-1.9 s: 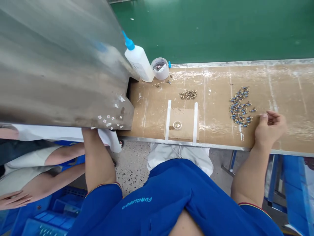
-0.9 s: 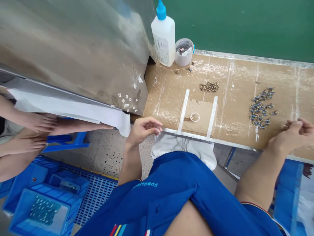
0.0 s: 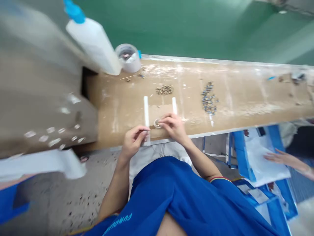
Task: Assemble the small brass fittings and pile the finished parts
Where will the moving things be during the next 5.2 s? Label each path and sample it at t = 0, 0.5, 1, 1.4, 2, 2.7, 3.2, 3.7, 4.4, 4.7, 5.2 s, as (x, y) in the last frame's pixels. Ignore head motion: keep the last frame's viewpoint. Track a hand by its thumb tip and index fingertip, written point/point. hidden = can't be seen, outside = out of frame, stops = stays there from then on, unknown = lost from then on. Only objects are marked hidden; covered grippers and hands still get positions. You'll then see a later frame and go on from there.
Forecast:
thin wooden glue pick: (159, 123) (158, 121) (165, 119) (165, 124) (159, 132) (157, 133) (160, 125) hidden hidden hidden hidden
small brass cap fitting: hidden hidden hidden hidden hidden hidden hidden (168, 93) (162, 133) (159, 136) (159, 137)
left hand: (149, 131)/(150, 132) (154, 132)/(154, 133) (156, 133)/(157, 134) (158, 134)/(158, 135) (158, 135)/(158, 136) (157, 135)/(158, 135) (155, 134)/(156, 135) (154, 135)/(155, 135) (157, 136)/(156, 140) stops
right hand: (159, 122)/(158, 124) (159, 119)/(157, 123) (165, 116)/(163, 118) (168, 122)/(165, 124) (162, 130)/(160, 132) (161, 131)/(159, 134) (163, 122)/(161, 119) (167, 94)/(169, 94) (162, 134)/(164, 133) (159, 137)/(161, 136) (159, 138)/(162, 140)

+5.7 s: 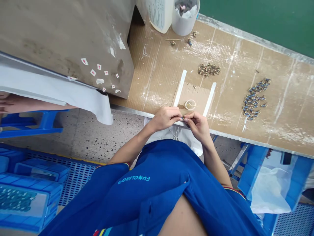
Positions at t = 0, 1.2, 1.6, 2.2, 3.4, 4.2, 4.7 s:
thin wooden glue pick: hidden hidden hidden hidden hidden (188, 102) (196, 103)
small blue-tipped metal stem: hidden hidden hidden hidden (175, 108) (182, 112) (182, 115)
left hand: (181, 117)/(179, 121) (121, 117)/(125, 115) unknown
right hand: (183, 119)/(184, 121) (244, 116)/(243, 117) (268, 111)/(269, 113) (270, 112)/(272, 115) (218, 113)/(215, 112) (190, 101)/(187, 104) (200, 103)/(195, 106)

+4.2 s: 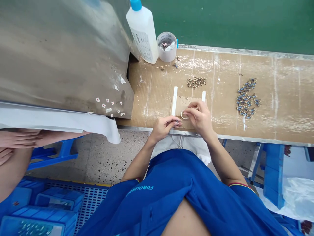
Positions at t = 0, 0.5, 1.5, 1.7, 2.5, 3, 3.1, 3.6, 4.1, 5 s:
thin wooden glue pick: (184, 113) (189, 113) (182, 122) (182, 122) (190, 113) hidden hidden hidden hidden hidden
small brass cap fitting: hidden hidden hidden hidden hidden hidden hidden (203, 91) (204, 92) (187, 125)
right hand: (185, 112)/(183, 114) (193, 112)/(189, 116) (185, 119)/(183, 123) (185, 119)/(183, 123) (193, 111)/(190, 114) (205, 94)/(204, 90) (205, 89)/(204, 86) (203, 92)/(202, 91) (204, 93)/(201, 92) (187, 125)/(188, 125)

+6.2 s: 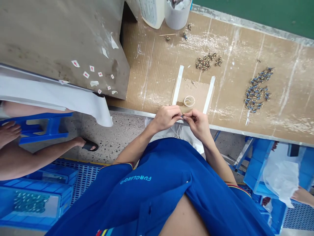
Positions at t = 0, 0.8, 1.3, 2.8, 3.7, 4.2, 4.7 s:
small blue-tipped metal stem: (182, 116) (184, 116) (183, 117) (182, 117) (147, 79) hidden hidden
small brass cap fitting: (184, 115) (186, 116) (185, 117) (183, 117) (144, 76) hidden hidden
left hand: (183, 116)/(178, 120) (185, 115)/(182, 119) (184, 115)/(181, 119) (182, 116)/(179, 120) (149, 79)/(145, 90) (206, 76)/(206, 70) unknown
right hand: (183, 116)/(184, 119) (185, 116)/(186, 118) (185, 116)/(186, 119) (183, 117)/(187, 122) (189, 118)/(184, 118) (191, 122)/(190, 126) (191, 127)/(192, 129)

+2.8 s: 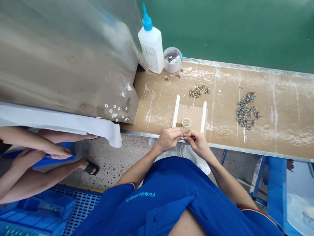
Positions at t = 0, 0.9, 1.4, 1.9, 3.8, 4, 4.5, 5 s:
small blue-tipped metal stem: (183, 136) (152, 106) hidden hidden (152, 106) stops
small brass cap fitting: (184, 136) (150, 104) hidden hidden (151, 105) stops
left hand: (182, 136)/(180, 139) (154, 107)/(150, 116) (198, 103)/(196, 99) unknown
right hand: (183, 137)/(187, 141) (187, 137)/(184, 137) (188, 141)/(189, 145) (189, 145)/(192, 147) (193, 139)/(191, 141) (193, 138)/(191, 141) (199, 134)/(197, 137) (190, 122)/(190, 123)

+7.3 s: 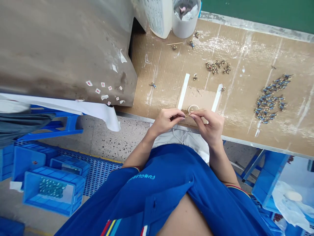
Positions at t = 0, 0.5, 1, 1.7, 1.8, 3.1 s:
thin wooden glue pick: (188, 115) (196, 113) hidden hidden hidden hidden
small blue-tipped metal stem: (184, 117) (185, 117) (184, 117) (188, 123) (187, 123) (185, 124)
small brass cap fitting: (223, 89) (223, 89) (223, 89) (206, 124) (196, 124) (187, 124)
left hand: (185, 118)/(185, 119) (185, 118)/(185, 119) (183, 118)/(183, 120) (187, 123)/(186, 124) (188, 123)/(186, 124) (186, 122)/(183, 126)
right hand: (191, 115)/(189, 117) (199, 113)/(197, 115) (221, 96)/(220, 92) (205, 121)/(207, 122) (196, 123)/(197, 123) (186, 124)/(188, 127)

